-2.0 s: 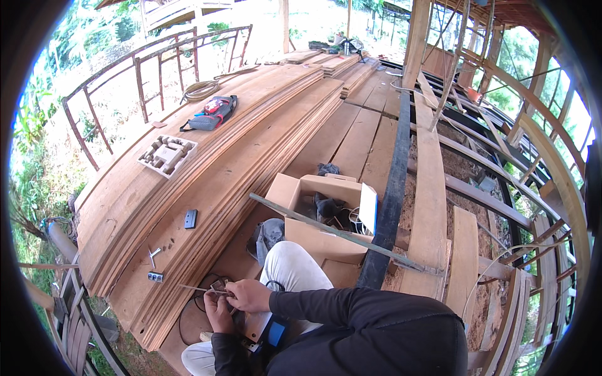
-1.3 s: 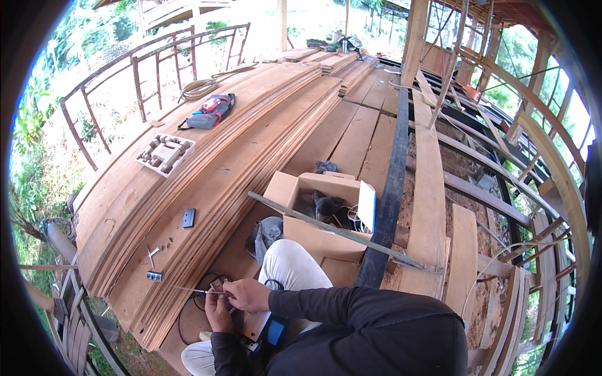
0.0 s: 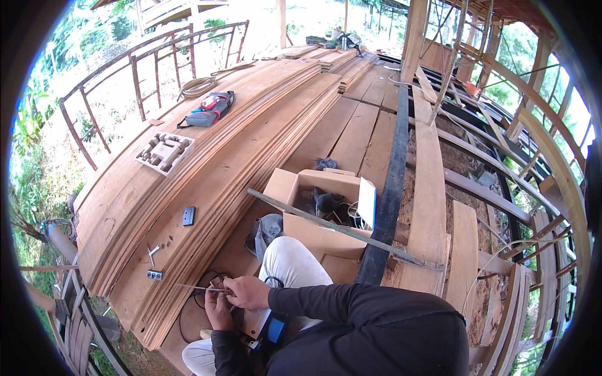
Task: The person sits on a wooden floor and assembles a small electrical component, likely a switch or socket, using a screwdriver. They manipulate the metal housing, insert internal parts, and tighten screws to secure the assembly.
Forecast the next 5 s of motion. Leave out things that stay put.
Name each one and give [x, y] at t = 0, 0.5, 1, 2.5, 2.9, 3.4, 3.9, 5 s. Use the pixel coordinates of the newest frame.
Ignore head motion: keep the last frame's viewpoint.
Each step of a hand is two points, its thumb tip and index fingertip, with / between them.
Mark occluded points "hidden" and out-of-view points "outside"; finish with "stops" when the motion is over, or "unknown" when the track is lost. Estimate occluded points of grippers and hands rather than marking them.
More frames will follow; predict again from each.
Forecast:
long thin screwdriver: [211, 290] [210, 288] [211, 288] [215, 276] [217, 267] [173, 223] [172, 220] hidden
small brass plate: hidden hidden hidden [227, 289] [226, 285] [193, 241] hidden [172, 230]
slotted metal planer blade: [216, 282] [221, 282] [223, 283] [218, 283] [219, 282] [226, 281] [229, 285] [201, 323]
left hand: [221, 293]/[219, 283] [225, 291]/[222, 281] [228, 289]/[225, 281] [225, 289]/[220, 279] [226, 288]/[220, 279] [231, 290]/[226, 279] [232, 291]/[229, 282] [207, 326]/[205, 318]
right hand: [228, 295]/[232, 289] [230, 294]/[233, 288] [233, 294]/[234, 287] [232, 287]/[231, 283] [229, 281]/[229, 279] [189, 233]/[191, 231] [176, 223]/[177, 221] [271, 297]/[285, 291]

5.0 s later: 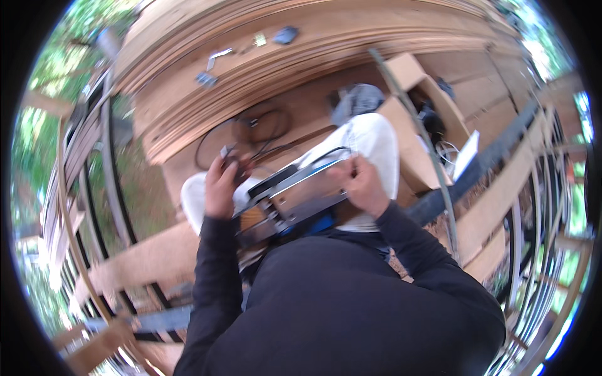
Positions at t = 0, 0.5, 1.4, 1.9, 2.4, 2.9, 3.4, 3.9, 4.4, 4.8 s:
long thin screwdriver: hidden [326, 144] [323, 113] [373, 136] [384, 138] [391, 145] [380, 145] [374, 144] [372, 151] [374, 160]
blue electric planer: [292, 204] [297, 199] [303, 192] stops
slotted metal planer blade: [229, 156] [238, 171] [293, 152] [321, 175] [324, 177] [330, 182] [327, 192] [329, 191] [357, 195] [368, 195]
left hand: [234, 162]/[237, 151] [240, 176]/[245, 167] [283, 158]/[295, 150] [301, 187]/[305, 171] [301, 194]/[307, 178] [310, 189]/[315, 180] [310, 184]/[315, 193] [312, 188]/[316, 196] [276, 170]/[279, 167] [269, 163]/[269, 163]
right hand: [332, 170]/[350, 174] [327, 168]/[342, 169] [310, 151]/[309, 148] [347, 161]/[349, 160] [351, 171]/[347, 166] [346, 181]/[348, 172] [344, 184]/[342, 175] [340, 184]/[339, 176] [363, 181]/[361, 181] [377, 179]/[378, 175]

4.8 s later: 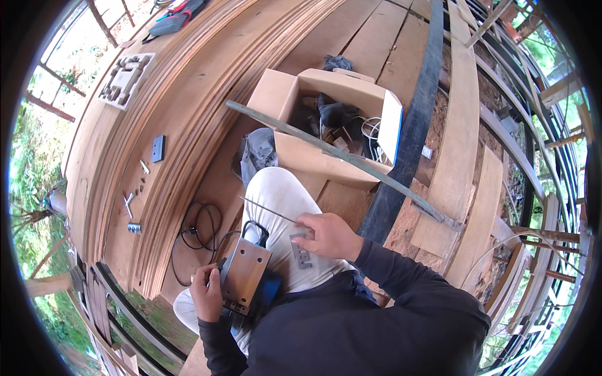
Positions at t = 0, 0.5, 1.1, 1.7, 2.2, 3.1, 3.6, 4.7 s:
long thin screwdriver: [286, 219] [324, 197] [329, 207] [329, 207] [329, 207] [329, 207] [329, 207] hidden
slotted metal planer blade: hidden hidden hidden hidden hidden hidden [291, 135] [215, 309]
dark gray work glove: [334, 113] [334, 113] [334, 113] [333, 110] [332, 70] [342, 69] stops
left hand: [213, 272]/[214, 269] [213, 264]/[216, 263] [212, 263]/[215, 263] [212, 262]/[214, 262] [212, 261]/[213, 261] [208, 262]/[211, 261] [198, 266]/[197, 260] [196, 312]/[194, 306]
right hand: [299, 236]/[301, 227] [328, 205]/[331, 204] [385, 139]/[390, 131] [321, 137]/[316, 117] [337, 100]/[337, 97] [310, 130]/[315, 130] [287, 140]/[287, 133] [229, 309]/[232, 301]

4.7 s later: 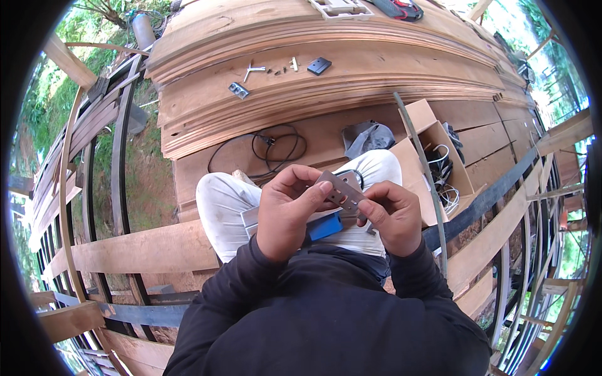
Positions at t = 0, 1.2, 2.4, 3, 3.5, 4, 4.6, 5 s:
slotted metal planer blade: [378, 214] [378, 214] [378, 214] [378, 214] [378, 218] [378, 224] [357, 188] [339, 175]
slotted metal planer blade: [344, 196] [345, 187] [341, 216] [325, 230] [348, 228] [357, 216] [340, 183] [336, 168]
left hand: [324, 184]/[321, 179] [324, 188]/[326, 163] [333, 201]/[337, 191] [322, 219]/[323, 214] [343, 213]/[347, 210] [357, 207]/[359, 201] [337, 191]/[337, 178] [331, 167]/[328, 156]
right hand: [362, 203]/[359, 202] [363, 207]/[362, 196] [347, 230]/[346, 225] [366, 245]/[365, 244] [382, 225]/[385, 220] [384, 219]/[389, 214] [359, 192]/[358, 189] [343, 183]/[342, 180]

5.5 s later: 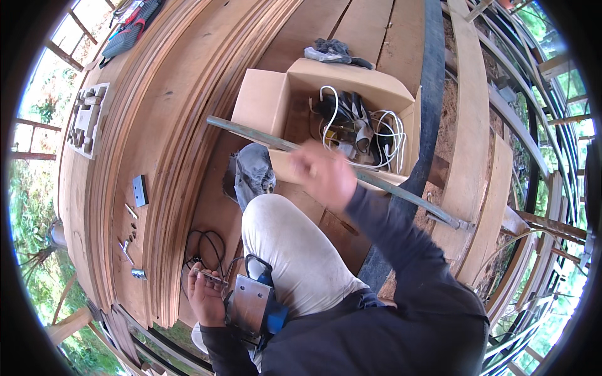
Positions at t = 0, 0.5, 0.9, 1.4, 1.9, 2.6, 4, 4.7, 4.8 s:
slotted metal planer blade: [211, 277] [211, 278] [210, 277] [210, 277] [210, 276] [233, 320] [263, 305] stops
yellow plastic blade gauge: hidden hidden hidden hidden [319, 121] [239, 308] [261, 304] stops
left hand: [199, 276]/[197, 266] [200, 275]/[202, 263] [202, 274]/[203, 263] [202, 275]/[201, 262] [203, 271]/[199, 260] [226, 326]/[233, 307] [248, 313]/[252, 306] stops
right hand: [296, 167]/[294, 164] [337, 133]/[336, 132] [333, 137]/[328, 134] [340, 137]/[339, 132] [323, 121]/[322, 112] [266, 310]/[253, 314] [284, 310]/[265, 295] [284, 314]/[261, 295] [286, 317]/[262, 298]

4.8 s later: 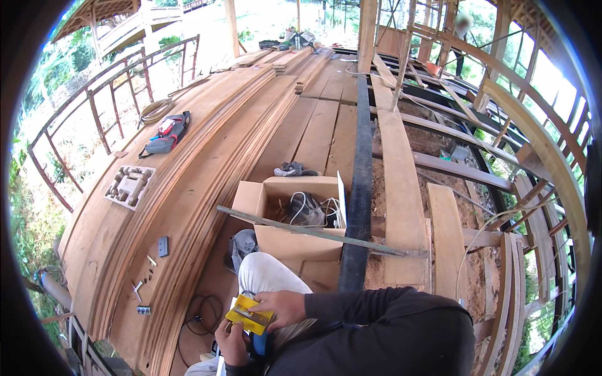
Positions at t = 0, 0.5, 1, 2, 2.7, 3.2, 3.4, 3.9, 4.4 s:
slotted metal planer blade: [251, 316] [247, 318] [245, 307] [249, 278] [262, 276] [265, 280] [264, 280] [267, 277] [270, 278]
yellow plastic blade gauge: [250, 314] [248, 317] [247, 317] [202, 314] [197, 316] stops
left hand: [238, 322]/[242, 317] [236, 326]/[240, 321] [239, 328]/[241, 320] [197, 326]/[200, 322] [194, 325]/[198, 322] stops
right hand: [270, 328]/[250, 311] [262, 328]/[250, 316] [258, 303]/[253, 302] [260, 261]/[257, 269] [255, 264]/[254, 270] stops

